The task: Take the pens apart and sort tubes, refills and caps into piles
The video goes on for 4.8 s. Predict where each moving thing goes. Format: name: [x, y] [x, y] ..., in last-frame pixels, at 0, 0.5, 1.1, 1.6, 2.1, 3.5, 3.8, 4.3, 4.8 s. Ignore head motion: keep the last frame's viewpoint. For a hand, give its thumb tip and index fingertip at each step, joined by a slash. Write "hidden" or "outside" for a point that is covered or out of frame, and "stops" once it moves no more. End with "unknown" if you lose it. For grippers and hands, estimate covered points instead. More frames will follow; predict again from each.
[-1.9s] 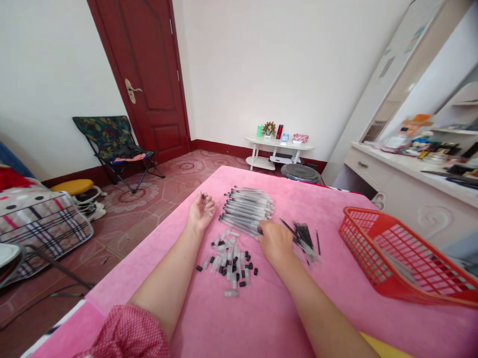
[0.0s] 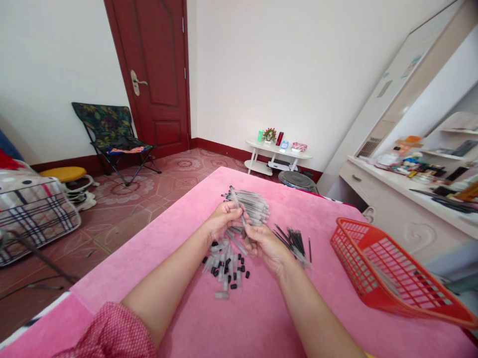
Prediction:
clear pen tube: [240, 210] [214, 197] [247, 211] [248, 213] [246, 214] [244, 218] [246, 219] [233, 213] [240, 218]
left hand: [240, 206]/[241, 207] [220, 194]/[221, 197] [252, 216]/[254, 215] [246, 215]/[247, 214] [244, 216]/[245, 214] [243, 219]/[242, 222] [247, 221]/[243, 222] [240, 212]/[234, 220] [244, 220]/[238, 224]
right hand: [243, 228]/[244, 242] [235, 244]/[237, 247] [273, 208]/[268, 212] [268, 219]/[266, 216] [264, 220]/[264, 222] [266, 226]/[262, 225] [265, 226]/[263, 227] [250, 242]/[250, 245] [267, 233]/[270, 241]

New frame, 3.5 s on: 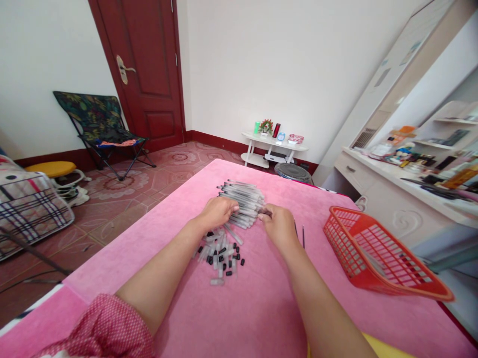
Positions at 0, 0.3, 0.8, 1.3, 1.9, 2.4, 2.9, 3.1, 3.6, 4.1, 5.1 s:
clear pen tube: [239, 208] [241, 209] [227, 204] [235, 208] [242, 201] [263, 226] [347, 218] [342, 217] [346, 218] hidden hidden
clear pen tube: hidden hidden hidden hidden hidden hidden hidden hidden [245, 216] [256, 213] [250, 210]
left hand: [238, 209]/[237, 212] [241, 211]/[238, 212] [234, 203]/[229, 210] [239, 210]/[233, 214] [242, 204]/[247, 201] [256, 224]/[262, 221] [229, 232]/[237, 229] [228, 230]/[237, 232] [242, 219]/[246, 220] [252, 214]/[256, 214] [250, 211]/[243, 220]
right hand: [261, 216]/[257, 215] [260, 216]/[257, 216] [245, 232]/[245, 234] [262, 222]/[265, 230] [291, 218]/[295, 224] [276, 231]/[271, 228] [341, 217]/[349, 222] [335, 213]/[347, 225] [338, 211]/[346, 216] [259, 216]/[263, 229] [257, 214]/[256, 218]

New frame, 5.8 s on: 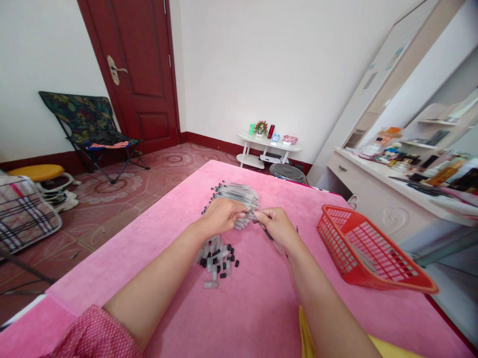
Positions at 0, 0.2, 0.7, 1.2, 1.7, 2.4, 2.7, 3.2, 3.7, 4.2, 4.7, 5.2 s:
clear pen tube: [246, 214] [247, 214] [246, 213] [223, 202] [232, 203] [233, 205] [232, 204] [233, 206] [233, 207] [230, 207] [229, 210] [250, 216]
black ink refill: hidden hidden hidden hidden hidden hidden hidden hidden hidden [236, 233] [244, 234] [266, 229]
left hand: [245, 216]/[250, 215] [245, 215]/[241, 221] [244, 212]/[246, 215] [227, 189]/[227, 189] [226, 191]/[226, 188] [227, 193]/[225, 191] [228, 193]/[226, 191] [229, 195]/[227, 193] [231, 196]/[229, 195] [224, 192]/[224, 194] [220, 191]/[219, 192] [251, 203]/[247, 204]
right hand: [255, 213]/[260, 227] [254, 214]/[255, 224] [252, 212]/[256, 226] [246, 231]/[243, 231] [243, 210]/[240, 224] [243, 213]/[243, 220] [242, 216]/[244, 218] [242, 218]/[243, 225] [242, 221]/[246, 227] [235, 242]/[241, 242] [257, 252]/[266, 261] [266, 233]/[270, 222]

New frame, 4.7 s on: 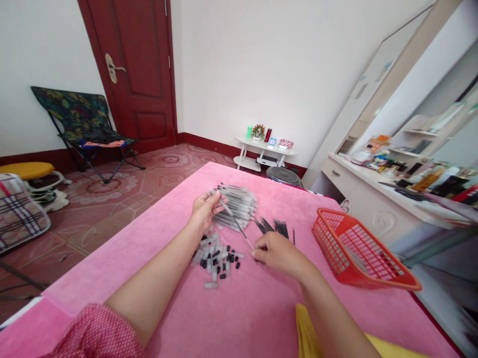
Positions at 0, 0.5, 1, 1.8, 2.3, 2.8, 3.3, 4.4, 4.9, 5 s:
clear pen tube: [229, 212] [250, 218] [338, 221] hidden hidden hidden hidden hidden hidden hidden
clear pen tube: hidden hidden hidden [240, 224] [242, 227] [227, 199] [234, 208] [238, 212] stops
black ink refill: [243, 236] [266, 230] hidden hidden hidden hidden hidden hidden hidden hidden
left hand: [221, 193]/[220, 194] [251, 206]/[247, 206] [233, 213]/[235, 212] [237, 225]/[240, 225] [245, 225]/[241, 229] [226, 194]/[227, 202] [231, 197]/[230, 196] [240, 203]/[235, 202] stops
right hand: [257, 253]/[265, 262] [266, 235]/[269, 224] [336, 230]/[338, 224] [244, 230]/[244, 228] [246, 230]/[249, 241] [250, 232]/[248, 228] [247, 222]/[240, 232] [249, 224]/[248, 231] [248, 227]/[248, 228] [248, 226]/[247, 227]

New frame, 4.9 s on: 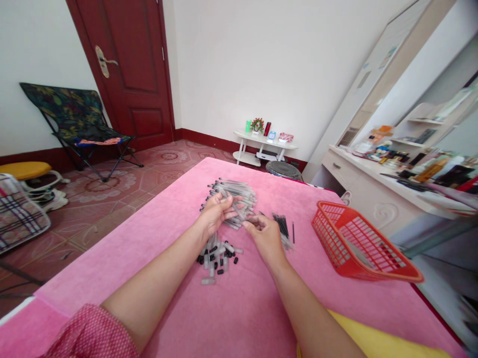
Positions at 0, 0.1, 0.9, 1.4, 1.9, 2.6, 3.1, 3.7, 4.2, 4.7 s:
clear pen tube: [235, 209] [235, 209] [224, 202] [232, 209] [224, 202] [227, 205] [231, 206] [223, 226] [261, 219] [330, 204]
black ink refill: hidden hidden hidden [240, 226] [272, 230] [265, 229] stops
left hand: [236, 198]/[231, 197] [236, 198]/[231, 197] [226, 191]/[225, 193] [236, 197]/[232, 196] [224, 190]/[222, 192] [230, 193]/[226, 194] [236, 197]/[232, 197] [201, 179]/[209, 186] [207, 188]/[208, 194] [214, 191]/[214, 198]
right hand: [245, 221]/[245, 223] [245, 221]/[244, 222] [246, 229]/[247, 233] [242, 231]/[246, 241] [281, 237]/[285, 245] [265, 230]/[277, 228] [264, 220]/[270, 222] [236, 242]/[240, 250] [265, 227]/[268, 233] [329, 213]/[334, 222]

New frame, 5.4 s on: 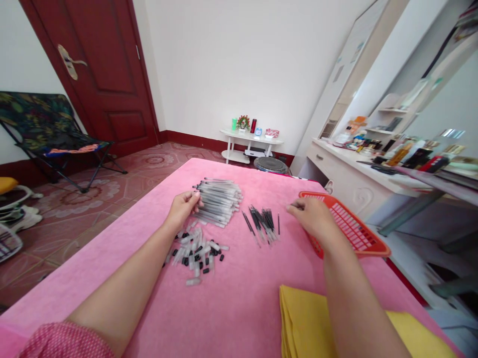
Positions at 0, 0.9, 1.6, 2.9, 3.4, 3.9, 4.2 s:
clear pen tube: hidden [225, 224] [225, 213] [223, 204] stops
translucent pen cap: hidden hidden [244, 219] [216, 283] stops
left hand: [202, 195]/[203, 202] [216, 223]/[220, 223] [222, 212]/[220, 219] [221, 194]/[217, 192] [221, 196]/[218, 194] stops
right hand: [289, 208]/[291, 213] [233, 229]/[233, 216] [244, 218]/[245, 224] [236, 213]/[235, 224] [234, 217]/[236, 218] [235, 215]/[234, 224] [235, 215]/[233, 227]

